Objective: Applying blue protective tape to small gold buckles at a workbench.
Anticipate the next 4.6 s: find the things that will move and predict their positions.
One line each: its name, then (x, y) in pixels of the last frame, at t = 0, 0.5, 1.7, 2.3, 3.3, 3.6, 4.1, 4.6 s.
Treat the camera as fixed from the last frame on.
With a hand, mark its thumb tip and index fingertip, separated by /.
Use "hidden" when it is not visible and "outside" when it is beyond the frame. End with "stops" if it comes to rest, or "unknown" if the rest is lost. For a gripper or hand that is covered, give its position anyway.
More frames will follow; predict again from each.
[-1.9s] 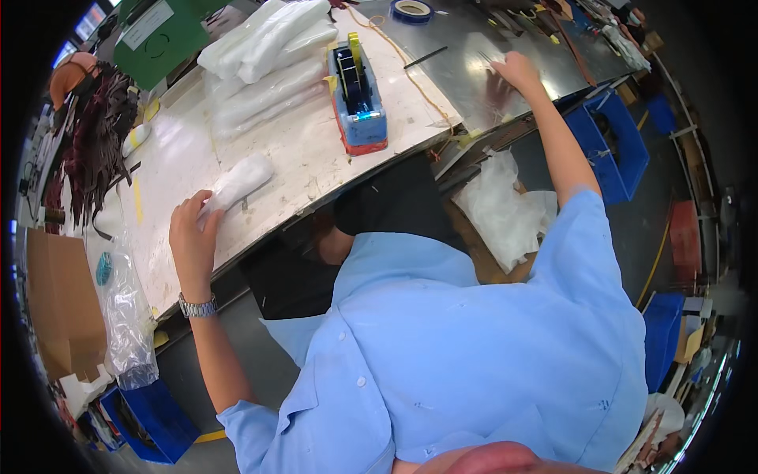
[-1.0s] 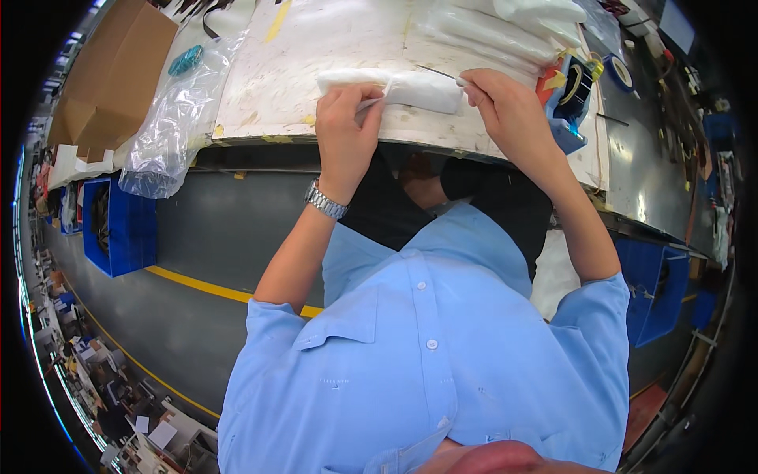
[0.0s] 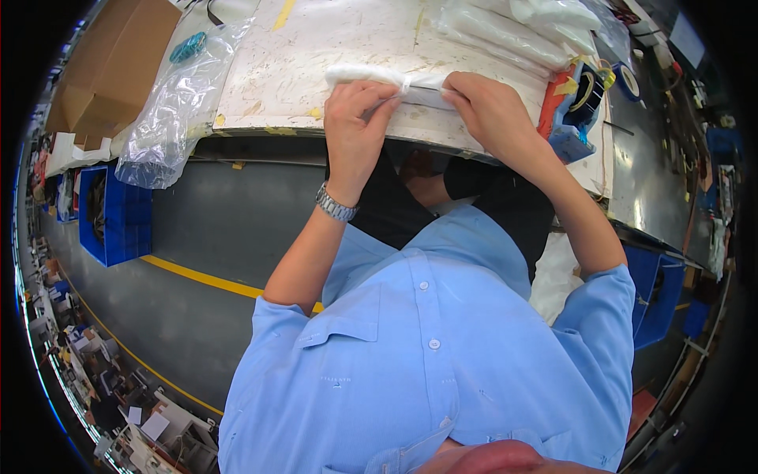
white tissue wrap of gold buckles: (400, 88) (396, 85) (413, 81) (402, 81) (353, 81) (324, 82) (329, 86) (340, 82)
thin white-handled knife: (436, 90) (422, 88) hidden (648, 189) stops
left hand: (394, 101)/(393, 90) (386, 104)/(399, 92) (394, 99)/(403, 81) (397, 105)/(400, 101) (337, 120)/(349, 110) (312, 134)/(319, 123) (285, 90)/(289, 66) (285, 54)/(278, 68)
right hand: (448, 95)/(455, 94) (431, 93)/(439, 95) (629, 199)/(621, 195) (589, 146)/(591, 122) (373, 70)/(357, 55) (352, 84)/(338, 55) (381, 80)/(370, 58) (375, 67)/(381, 51)

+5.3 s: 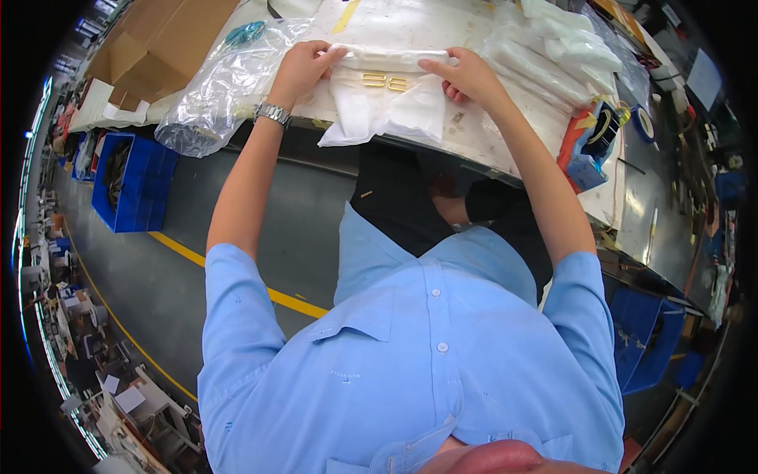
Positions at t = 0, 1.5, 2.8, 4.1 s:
left hand: (343, 52)/(335, 57) (338, 60)/(347, 50) (343, 41)/(353, 29) (350, 14)/(353, 11)
right hand: (422, 58)/(438, 65) (471, 77)/(468, 76) (445, 51)/(441, 47) (451, 29)/(449, 30)

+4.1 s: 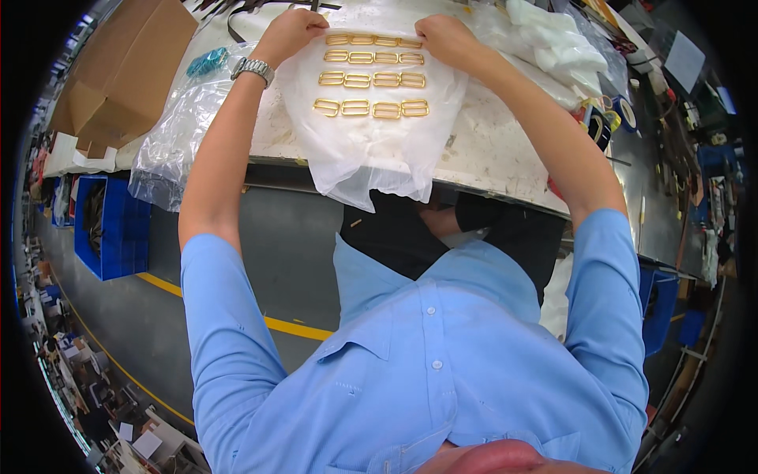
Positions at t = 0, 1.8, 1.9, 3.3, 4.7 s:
white tissue wrap of gold buckles: (372, 107) (373, 102) (376, 100) (379, 103) (393, 93)
left hand: (320, 28)/(323, 25) (328, 12)/(324, 11) (329, 10)/(324, 10) (277, 139)/(282, 114) (583, 255)/(597, 251)
right hand: (428, 37)/(427, 37) (438, 12)/(440, 17) (440, 12)/(442, 16) (447, 173)/(439, 164) (491, 228)/(492, 228)

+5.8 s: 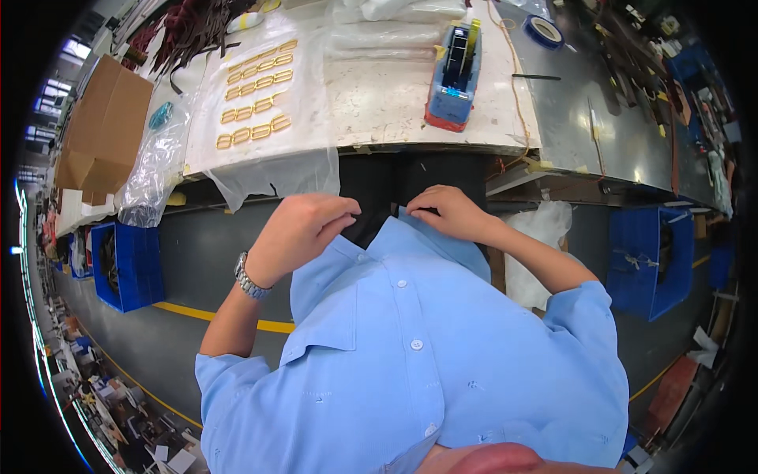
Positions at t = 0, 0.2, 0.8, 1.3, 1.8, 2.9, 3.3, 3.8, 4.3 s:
small gold buckle: (263, 104) (263, 104) (263, 104) (274, 112) (445, 49) (438, 134) (442, 144) stops
strip of blue tape: hidden hidden hidden (452, 97) (446, 95) (439, 125) stops
left hand: (350, 222)/(356, 212) (301, 185)/(304, 178) (281, 129)/(279, 124) (266, 117)/(260, 114) (434, 46)/(437, 58) (424, 138)/(422, 146) (429, 148)/(425, 156) stops
right hand: (417, 216)/(412, 214) (420, 213)/(416, 210) (495, 137)/(486, 131) (474, 89)/(461, 100) (450, 90)/(449, 100) (430, 168)/(422, 168) (431, 172)/(422, 158) (430, 174)/(420, 158) (426, 163)/(417, 160)

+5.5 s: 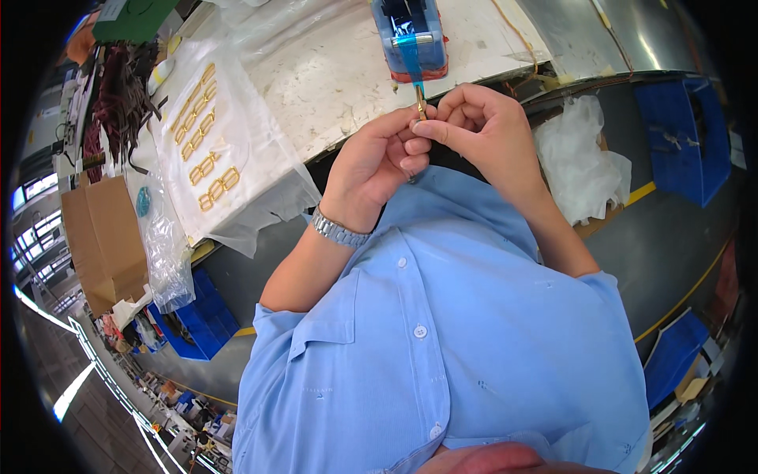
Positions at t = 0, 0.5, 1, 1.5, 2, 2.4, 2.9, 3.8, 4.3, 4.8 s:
small gold buckle: (422, 110) (423, 92) (419, 86) (409, 74) (407, 82) (407, 82) (404, 76) stops
strip of blue tape: (415, 69) (416, 61) (411, 60) (407, 55) (403, 59) (404, 58) (402, 55) (404, 59) stops
left hand: (409, 107)/(429, 110) (414, 110)/(428, 113) (410, 106)/(416, 95) (403, 82)/(408, 87) (405, 76)/(409, 95) (401, 66)/(398, 89) (401, 71)/(386, 84) (397, 81)/(389, 69) (403, 80)/(397, 67) (399, 71)/(395, 66)
right hand: (424, 131)/(430, 119) (418, 107)/(410, 81) (419, 97)/(408, 83) (413, 98)/(391, 82) (410, 100)/(397, 90) (406, 105)/(396, 70) (398, 103)/(396, 69) (399, 94)/(396, 60) (399, 84)/(391, 63) (397, 84)/(389, 73)

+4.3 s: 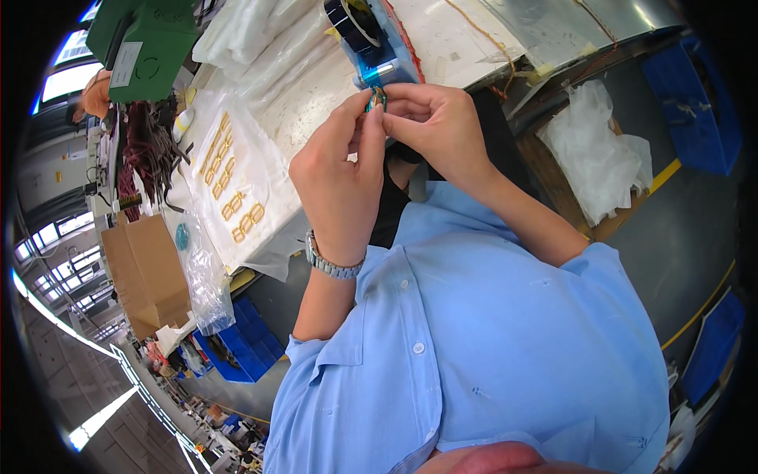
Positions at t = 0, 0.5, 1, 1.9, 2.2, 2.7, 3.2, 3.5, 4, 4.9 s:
small gold buckle: (378, 101) (380, 103) (395, 138) (381, 176) (373, 159) (327, 121) (324, 120) hidden hidden (328, 118)
strip of blue tape: (375, 91) (378, 95) (391, 128) (379, 175) (373, 159) (327, 121) (324, 120) hidden hidden (328, 118)
strip of blue tape: hidden hidden (372, 72) (372, 72) (372, 72) (372, 72) (372, 72) (368, 69) (393, 141) (415, 124)
left hand: (377, 111)/(371, 100) (372, 104)/(369, 100) (381, 142)/(381, 135) (367, 180)/(357, 158) (376, 172)/(358, 149) (327, 130)/(317, 109) (324, 130)/(313, 111) (333, 69)/(331, 41) (352, 23)/(341, 0) (250, 212)/(246, 210)
right hand: (377, 115)/(370, 96) (375, 115)/(369, 106) (396, 159)/(388, 122) (376, 156)/(372, 157) (372, 143)/(369, 148) (426, 45)/(418, 43) (391, 44)/(399, 51) (379, 56)/(393, 54) (415, 175)/(420, 177) (449, 162)/(449, 167)

